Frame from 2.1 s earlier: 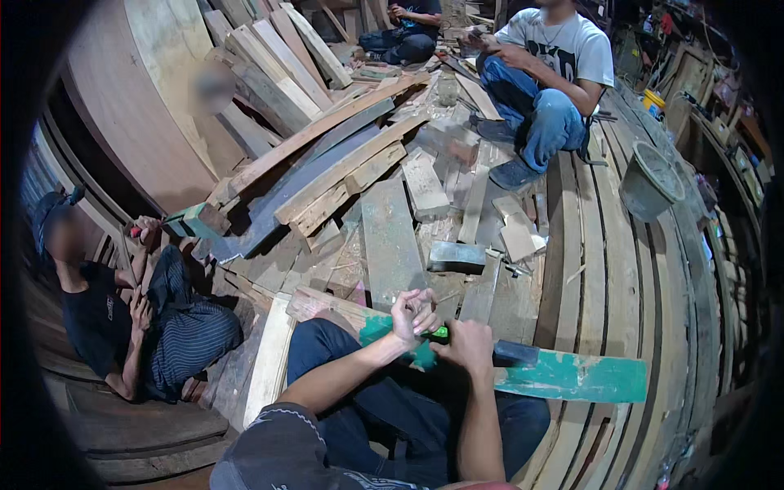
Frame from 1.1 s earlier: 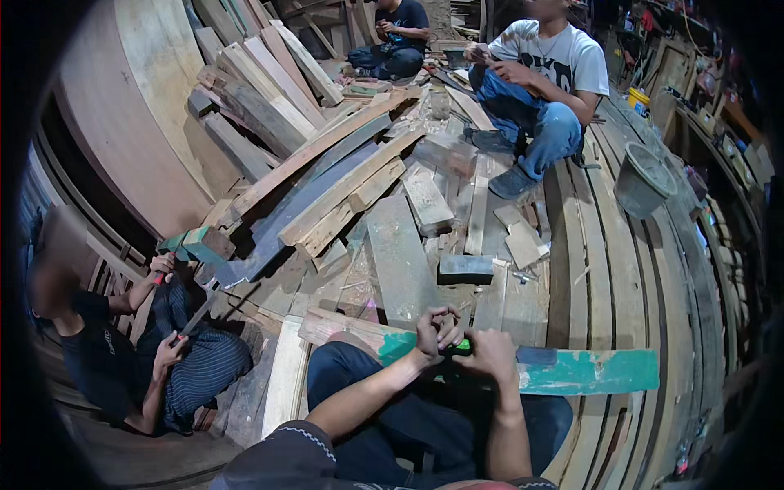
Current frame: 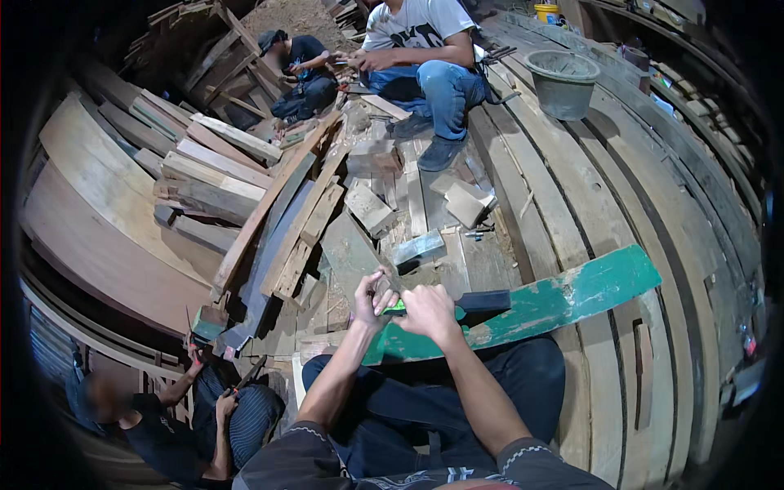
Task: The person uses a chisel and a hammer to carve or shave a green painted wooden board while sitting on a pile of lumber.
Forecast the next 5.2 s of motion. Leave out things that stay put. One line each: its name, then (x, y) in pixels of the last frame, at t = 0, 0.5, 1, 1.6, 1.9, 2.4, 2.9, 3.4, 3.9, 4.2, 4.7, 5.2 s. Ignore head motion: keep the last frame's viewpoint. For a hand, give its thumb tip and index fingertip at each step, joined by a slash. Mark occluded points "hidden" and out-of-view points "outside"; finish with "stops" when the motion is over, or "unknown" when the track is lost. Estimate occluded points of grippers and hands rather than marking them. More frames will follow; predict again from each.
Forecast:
chisel with green and black handle: (446, 304) (440, 314) (507, 287) (555, 287) (559, 280) (554, 285) (513, 288) (528, 292) (532, 282) (525, 285) (512, 281) (510, 283)
left hand: (374, 271)/(384, 274) (362, 280)/(380, 279) (365, 277)/(384, 273) (396, 284)/(407, 281) (387, 281)/(397, 278) (399, 286)/(406, 285) (400, 286)/(407, 286) (411, 291)/(415, 291) (415, 285)/(418, 285) (416, 288)/(421, 288) stops
right hand: (398, 320)/(409, 307) (387, 326)/(406, 308) (491, 288)/(500, 286) (599, 244)/(580, 268) (610, 236)/(584, 261) (604, 242)/(577, 266) (559, 242)/(536, 269) (575, 254)/(550, 276) (581, 242)/(556, 264) (571, 244)/(548, 266) (541, 247)/(532, 263) (536, 248)/(528, 265)

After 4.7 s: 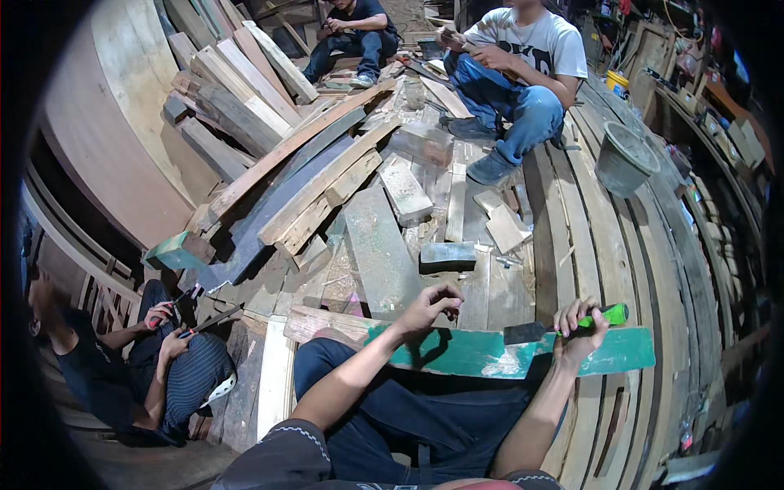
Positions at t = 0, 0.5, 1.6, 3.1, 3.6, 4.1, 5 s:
right hand: (600, 307)/(583, 316) (598, 307)/(581, 317) (598, 306)/(581, 315) (598, 304)/(582, 315) (598, 304)/(582, 315) (597, 303)/(581, 314) (618, 311)/(596, 327)

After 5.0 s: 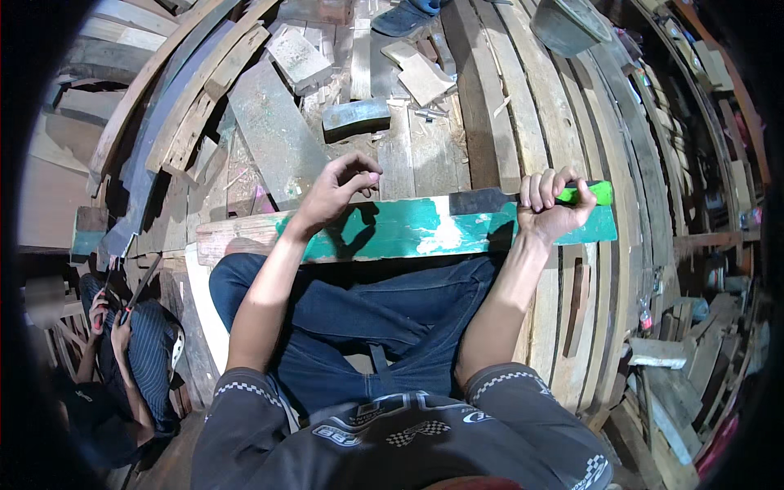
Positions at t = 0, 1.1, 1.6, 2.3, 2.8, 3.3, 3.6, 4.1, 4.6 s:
chisel with green and black handle: (528, 197) (514, 195) (495, 191) (520, 196) (530, 201) (502, 192) (505, 195) (520, 193) (518, 195)
right hand: (582, 176)/(555, 192) (571, 181)/(543, 192) (554, 177)/(528, 189) (583, 191)/(554, 197) (585, 195)/(557, 200) (561, 181)/(534, 191) (563, 183)/(536, 192) (574, 185)/(546, 194) (573, 193)/(543, 196)

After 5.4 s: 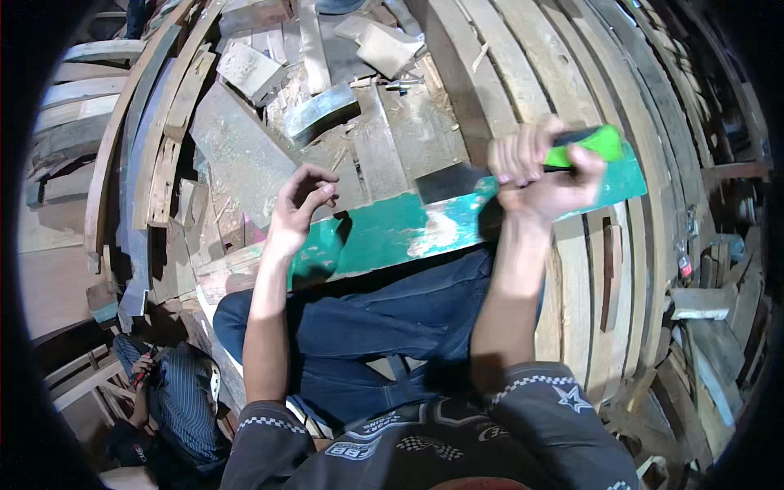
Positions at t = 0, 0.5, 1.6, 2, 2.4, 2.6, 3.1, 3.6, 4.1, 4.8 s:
chisel with green and black handle: (512, 168) (522, 174) (540, 201) (531, 202) (535, 202) (541, 191) (533, 184) (543, 194) (535, 198) (500, 193)
left hand: (329, 187)/(331, 181) (334, 183)/(336, 177) (326, 158)/(331, 153) (326, 165)/(332, 160) (325, 167)/(331, 159) (326, 165)/(332, 159) (326, 164)/(333, 156) (330, 167)/(336, 162) stops
right hand: (584, 146)/(545, 160) (599, 153)/(561, 165) (614, 194)/(583, 201) (604, 198)/(574, 204) (603, 191)/(573, 199) (611, 177)/(580, 186) (605, 168)/(574, 178) (619, 186)/(587, 190) (607, 187)/(576, 196) (579, 172)/(548, 185)

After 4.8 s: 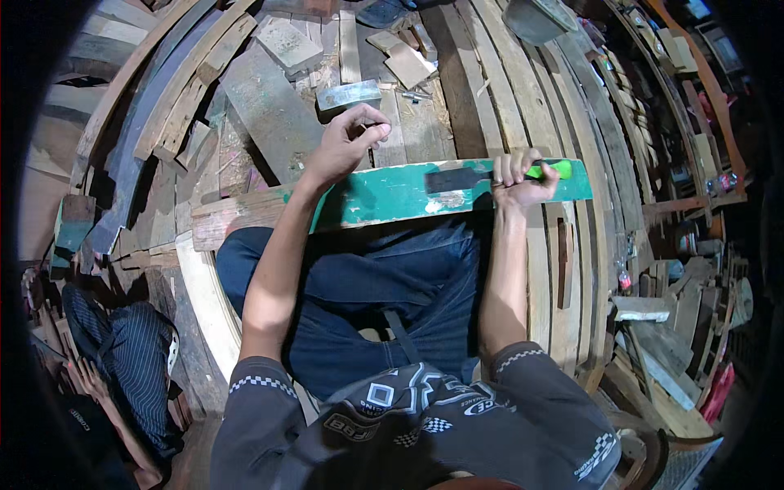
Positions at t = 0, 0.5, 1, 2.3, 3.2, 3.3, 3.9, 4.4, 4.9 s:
chisel with green and black handle: (497, 175) (489, 179) (504, 184) (436, 249) (438, 245) (440, 252) (459, 259) (450, 259) (454, 263)
left hand: (386, 130)/(389, 128) (389, 132)/(389, 130) (387, 134)/(387, 130) (382, 135)/(381, 132) (386, 140)/(386, 135) (385, 140)/(384, 137) (405, 170)/(394, 148) (417, 207)/(394, 158) (417, 215)/(403, 163)
right hand: (552, 165)/(531, 173) (547, 165)/(526, 175) (542, 191)/(524, 187) (420, 291)/(434, 261) (435, 265)/(426, 266) (439, 272)/(431, 269) (459, 305)/(473, 259) (449, 299)/(460, 257) (445, 308)/(471, 261)

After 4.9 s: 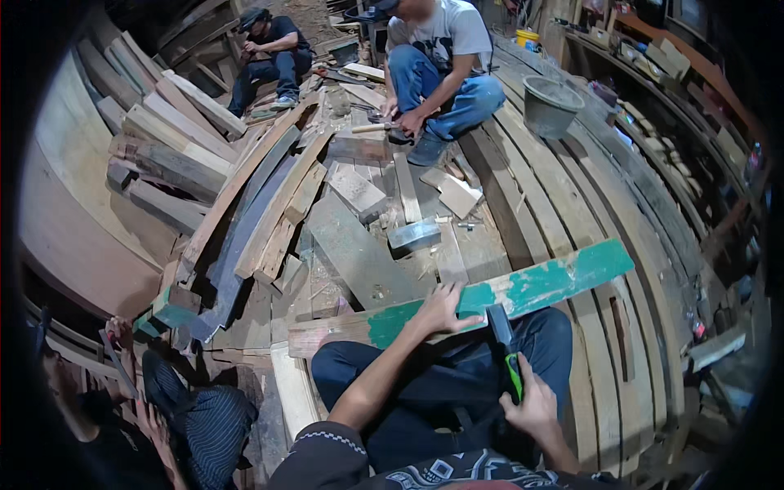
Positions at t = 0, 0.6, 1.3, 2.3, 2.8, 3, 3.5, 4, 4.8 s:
green painted wooden board: (466, 304) (482, 297) (473, 302) stops
left hand: (479, 322)/(463, 281) (479, 320)/(469, 276) (497, 323)/(494, 344) (500, 324)/(498, 340) (483, 333)/(472, 272) (486, 345)/(472, 271) (489, 346)/(473, 275) (491, 342)/(472, 276) (494, 342)/(475, 277)
right hand: (505, 396)/(525, 352) (490, 394)/(489, 386) (493, 398)/(498, 394) (495, 400)/(500, 394) (493, 402)/(498, 396) (493, 402)/(498, 396) (492, 401)/(497, 396) (494, 396)/(499, 391) (498, 396)/(504, 392)

